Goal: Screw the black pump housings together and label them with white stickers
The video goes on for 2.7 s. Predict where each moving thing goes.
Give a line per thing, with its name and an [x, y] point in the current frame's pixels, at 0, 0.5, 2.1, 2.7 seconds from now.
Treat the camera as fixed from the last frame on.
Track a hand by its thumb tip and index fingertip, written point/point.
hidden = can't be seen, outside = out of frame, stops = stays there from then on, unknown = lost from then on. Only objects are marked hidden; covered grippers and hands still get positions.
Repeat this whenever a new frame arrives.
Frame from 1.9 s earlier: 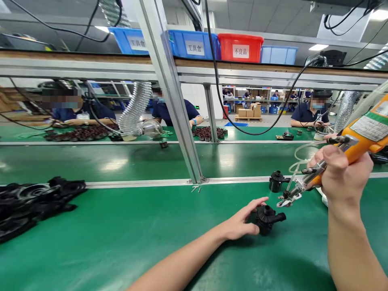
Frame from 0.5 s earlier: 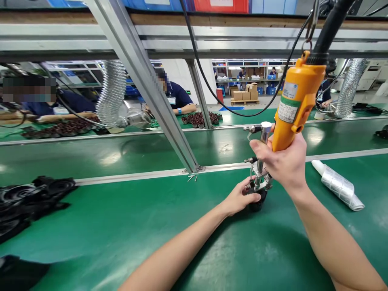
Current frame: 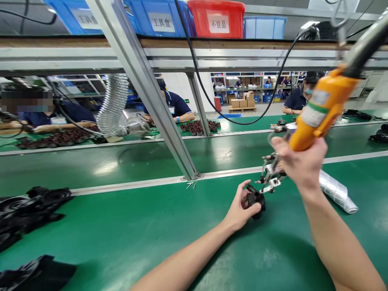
orange electric screwdriver: [311, 120] [325, 121] [334, 125] [302, 132]
left hand: [257, 200]/[253, 181] [264, 212]/[252, 198] [267, 219]/[260, 186] [268, 215]/[264, 193]
right hand: [271, 138]/[291, 137] [287, 137]/[297, 148] [296, 140]/[305, 136] [266, 148]/[283, 147]

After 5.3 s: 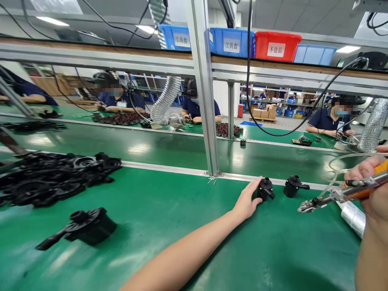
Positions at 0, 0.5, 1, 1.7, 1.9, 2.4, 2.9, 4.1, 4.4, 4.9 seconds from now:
orange electric screwdriver: hidden outside outside [385, 154] [371, 154] [333, 152] [384, 150] outside [380, 152] [361, 152]
black pump housing: [91, 226] [91, 226] [264, 219] [276, 220] [276, 221] [276, 220] [277, 220] [281, 220] stops
left hand: [264, 202]/[263, 181] [130, 184]/[123, 194] [273, 221]/[269, 209] [288, 219]/[286, 215] [289, 220]/[287, 214] [286, 218]/[283, 213] [285, 224]/[282, 205] [281, 222]/[272, 205] [282, 220]/[277, 198] [284, 222]/[282, 199]

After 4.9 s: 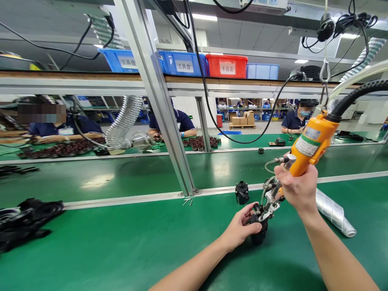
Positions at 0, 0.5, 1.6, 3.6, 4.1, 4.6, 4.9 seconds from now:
orange electric screwdriver: [304, 151] [286, 154] [319, 149] [352, 149] [320, 148] [292, 153] [287, 155]
black pump housing: [258, 229] [258, 228] [257, 226] [258, 195] stops
black pump housing: hidden hidden hidden [184, 247] [259, 229] stops
left hand: [262, 228]/[261, 204] [263, 228]/[260, 207] [266, 231]/[260, 214] [188, 244]/[190, 228] [267, 229]/[262, 219] stops
right hand: [271, 167]/[284, 161] [262, 167]/[275, 163] [287, 162]/[297, 153] [318, 158]/[318, 152] [288, 165]/[296, 155] [264, 171]/[277, 172] [262, 169]/[275, 168]

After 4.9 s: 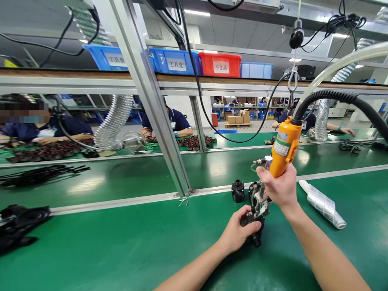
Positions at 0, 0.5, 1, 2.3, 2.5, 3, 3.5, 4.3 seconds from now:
orange electric screwdriver: [281, 154] [315, 148] [310, 149] [322, 147] [312, 148] [283, 153] [309, 152] [280, 153]
left hand: [262, 225]/[259, 218] [260, 230]/[255, 211] [263, 234]/[256, 214] [258, 229]/[247, 210] [259, 230]/[253, 206] [261, 231]/[258, 209] [255, 219]/[245, 213] [260, 227]/[256, 211]
right hand: [257, 168]/[269, 167] [285, 160]/[295, 153] [281, 165]/[290, 154] [290, 159]/[298, 154] [283, 163]/[290, 155] [255, 170]/[268, 170] [276, 162]/[288, 156] [255, 170]/[269, 166]

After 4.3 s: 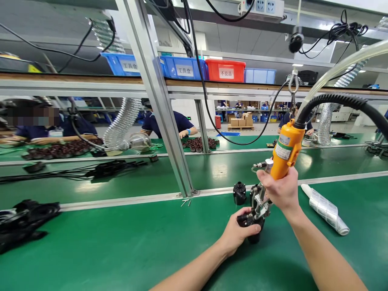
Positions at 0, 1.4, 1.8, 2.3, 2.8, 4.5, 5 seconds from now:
orange electric screwdriver: [283, 156] [346, 149] [325, 151] [313, 149] [313, 153] [322, 152] [296, 154]
black pump housing: [253, 227] [245, 202] stops
black pump housing: hidden outside [256, 231] [260, 227] stops
left hand: [262, 230]/[257, 213] [67, 276]/[67, 274] [265, 230]/[264, 220] [268, 223]/[267, 216] [268, 224]/[267, 215] [268, 228]/[261, 212] [268, 227]/[261, 213]
right hand: [258, 172]/[271, 168] [321, 158]/[317, 154] [295, 165]/[300, 157] [287, 162]/[293, 158] [282, 167]/[292, 158] [295, 162]/[299, 157] [270, 166]/[282, 167]

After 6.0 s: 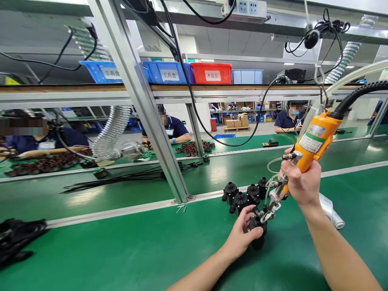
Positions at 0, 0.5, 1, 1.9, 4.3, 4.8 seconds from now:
orange electric screwdriver: [307, 149] [281, 155] [297, 154] [304, 150] hidden hidden
left hand: [263, 231]/[257, 209] [264, 233]/[260, 209] [261, 229]/[250, 216] [268, 235]/[258, 223] outside outside/[211, 271]
right hand: [281, 163]/[288, 157] [257, 172]/[270, 171] [270, 165]/[282, 161] [279, 165]/[287, 161] unknown

